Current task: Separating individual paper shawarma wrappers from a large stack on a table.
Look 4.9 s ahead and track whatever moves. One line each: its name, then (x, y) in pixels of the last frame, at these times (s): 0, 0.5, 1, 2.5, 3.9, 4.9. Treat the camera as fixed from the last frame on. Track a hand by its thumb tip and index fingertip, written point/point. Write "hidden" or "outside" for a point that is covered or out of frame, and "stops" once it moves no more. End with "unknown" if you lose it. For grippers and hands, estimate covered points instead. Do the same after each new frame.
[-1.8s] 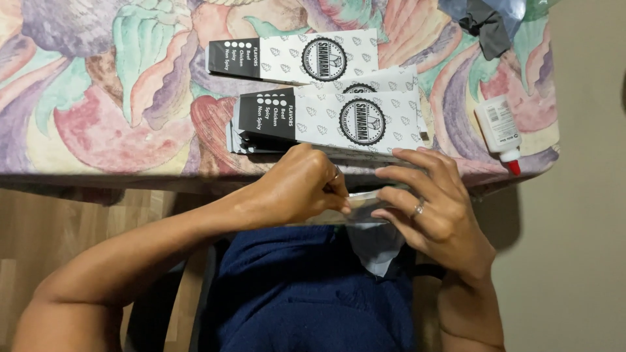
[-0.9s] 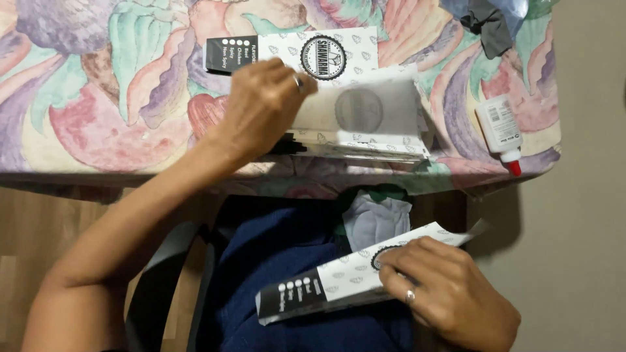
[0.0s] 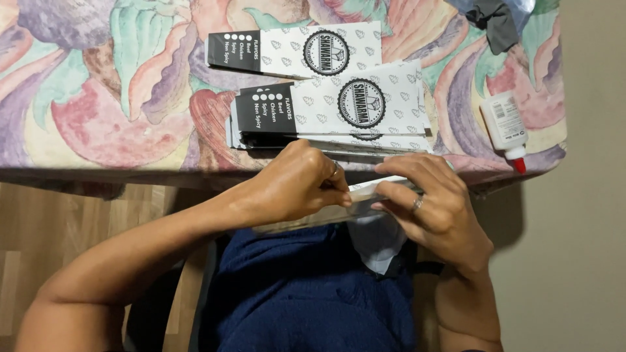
small bunch of shawarma wrappers: (360, 196) (353, 225) (357, 233) (349, 220) (358, 193) (361, 220)
single shawarma wrapper: hidden hidden hidden (337, 126) (328, 102) hidden
left hand: (352, 204)/(343, 199) (328, 45)/(315, 64) (319, 113)/(320, 110) (330, 78)/(333, 94) (342, 207)/(340, 203) (336, 137)/(305, 122)
right hand: (372, 199)/(373, 191) (388, 255)/(394, 250) (407, 251)/(388, 249) (391, 263)/(393, 246) (379, 202)/(372, 193) (488, 236)/(457, 205)

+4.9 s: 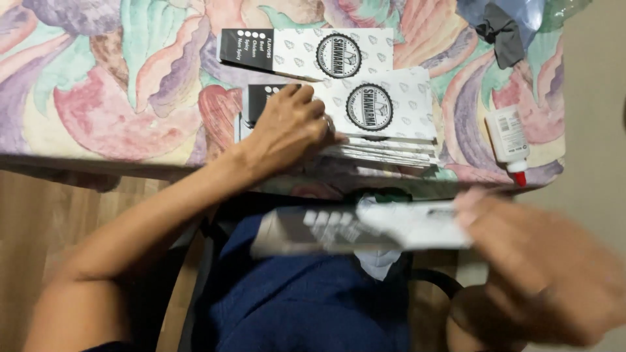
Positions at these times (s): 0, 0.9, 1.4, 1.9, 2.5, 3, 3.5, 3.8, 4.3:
small bunch of shawarma wrappers: (377, 227) (335, 127) (336, 125) (347, 112) hidden hidden hidden hidden hidden
small bunch of shawarma wrappers: (307, 53) (303, 43) (297, 28) (388, 8) (430, 128) (444, 160) (386, 275) (387, 213) (384, 186)
single shawarma wrapper: hidden hidden hidden hidden hidden (444, 109) (354, 92) (347, 103) (350, 105)
left hand: (343, 141)/(313, 124) (282, 83)/(278, 57) (285, 28)/(272, 26) outside/(319, 2) (384, 116)/(373, 108) (375, 97)/(367, 106) (323, 80)/(319, 90) (333, 142)/(306, 142) (346, 189)/(326, 197)
right hand: (502, 248)/(472, 216) (331, 142)/(323, 98) (338, 144)/(339, 85) (439, 71)/(468, 34) (465, 111)/(471, 116) (484, 177)/(473, 164) (423, 284)/(433, 284) (429, 240)/(409, 221) (393, 196)/(395, 178)

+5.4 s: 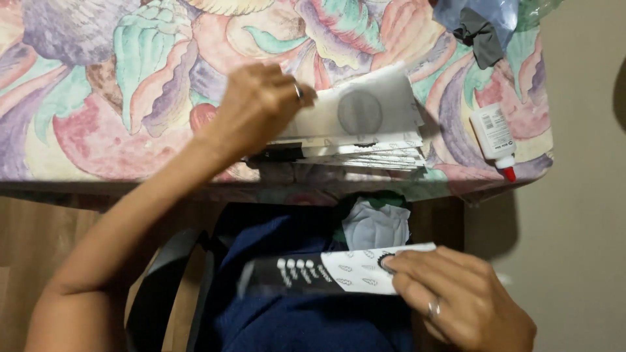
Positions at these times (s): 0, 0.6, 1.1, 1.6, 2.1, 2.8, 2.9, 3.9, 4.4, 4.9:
small bunch of shawarma wrappers: (352, 272) (360, 207) (356, 204) (356, 217) (353, 283) (356, 195) (362, 164) (335, 133) (338, 139) (338, 141)
single shawarma wrapper: hidden hidden hidden (357, 143) (335, 113) hidden hidden hidden hidden hidden
left hand: (309, 82)/(309, 102) (336, 204)/(322, 207) (350, 201)/(343, 188) (326, 106)/(334, 124) (315, 92)/(306, 110) (329, 135)/(309, 131) (311, 94)/(300, 94) (300, 113)/(285, 113) (295, 139)/(290, 134) (296, 114)/(293, 113)
right hand: (401, 291)/(401, 281) (384, 207)/(381, 208) (376, 210)/(378, 194) (393, 237)/(404, 236) (398, 304)/(397, 294) (460, 199)/(415, 184) (427, 164)/(431, 137) (407, 93)/(388, 104) (387, 143)/(377, 142) (353, 142)/(357, 119)

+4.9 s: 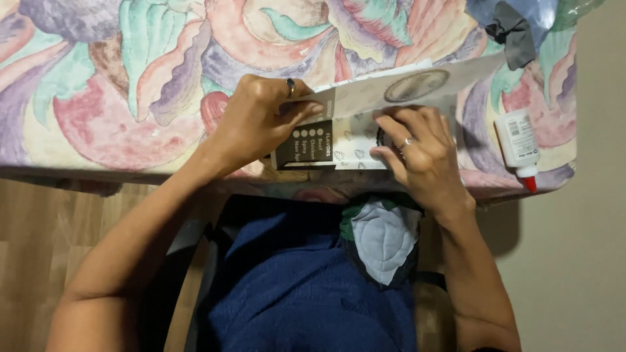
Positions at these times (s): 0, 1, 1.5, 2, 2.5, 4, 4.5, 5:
small bunch of shawarma wrappers: (357, 142) (351, 150) (374, 187) (377, 282) (380, 205) (368, 190) (391, 167) (357, 118)
single shawarma wrapper: (377, 93) (366, 97) (361, 82) (358, 107) (365, 121) (365, 121) (365, 121) hidden
left hand: (315, 110)/(312, 109) (313, 95)/(308, 98) (300, 69)/(296, 67) (313, 103)/(317, 101) (353, 217)/(373, 190) (370, 217)/(360, 214) (366, 196)/(352, 203) (339, 137)/(337, 138)
right hand: (372, 143)/(378, 119) (376, 138)/(378, 121) (406, 203)/(434, 248) (414, 295)/(418, 273) (393, 186)/(394, 177) (383, 208)/(381, 208) (463, 177)/(454, 179) (387, 112)/(383, 115)

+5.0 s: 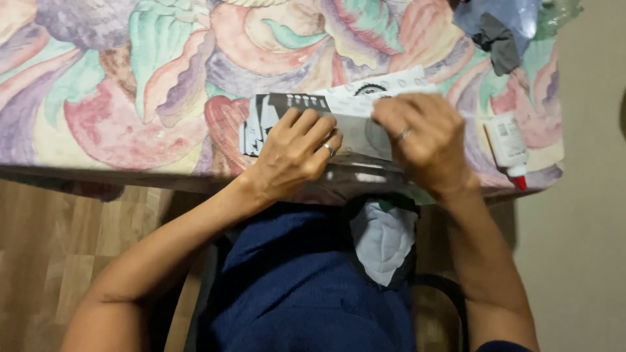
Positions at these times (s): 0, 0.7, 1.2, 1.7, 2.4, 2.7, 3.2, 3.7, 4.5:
large stack of shawarma wrappers: (342, 122) (342, 122) (342, 122) (342, 122) (349, 131) (352, 132) (356, 132) (351, 131) outside
left hand: (337, 136)/(335, 137) (323, 123)/(323, 127) (329, 118)/(322, 122) (318, 133)/(314, 126) (316, 176)/(344, 85) (309, 170)/(341, 94) (309, 173)/(323, 116) (345, 156)/(342, 120) (376, 74)/outside
right hand: (383, 111)/(379, 115) (373, 144)/(361, 141) (340, 161)/(350, 137) (408, 167)/(427, 152) (378, 185)/(349, 92) (383, 185)/(359, 99) (371, 150)/(369, 109) (373, 150)/(373, 125) (366, 94)/(415, 33)

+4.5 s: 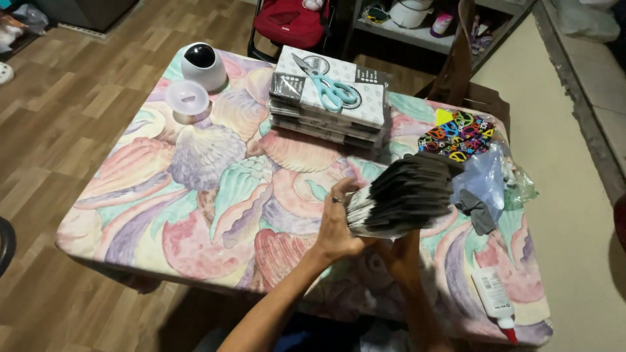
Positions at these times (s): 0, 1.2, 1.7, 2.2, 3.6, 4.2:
large stack of shawarma wrappers: (396, 200) (391, 202) (390, 202) (387, 203) (361, 195) (361, 195)
left hand: (380, 234)/(358, 178) (385, 247)/(363, 179) (381, 248)/(358, 186) (376, 241)/(339, 170) (344, 217)/(339, 183) (326, 207)/(338, 173)
right hand: (375, 237)/(411, 200) (371, 248)/(402, 212) (364, 263)/(377, 232) (382, 231)/(392, 218) (371, 213)/(368, 171) (390, 229)/(370, 172)

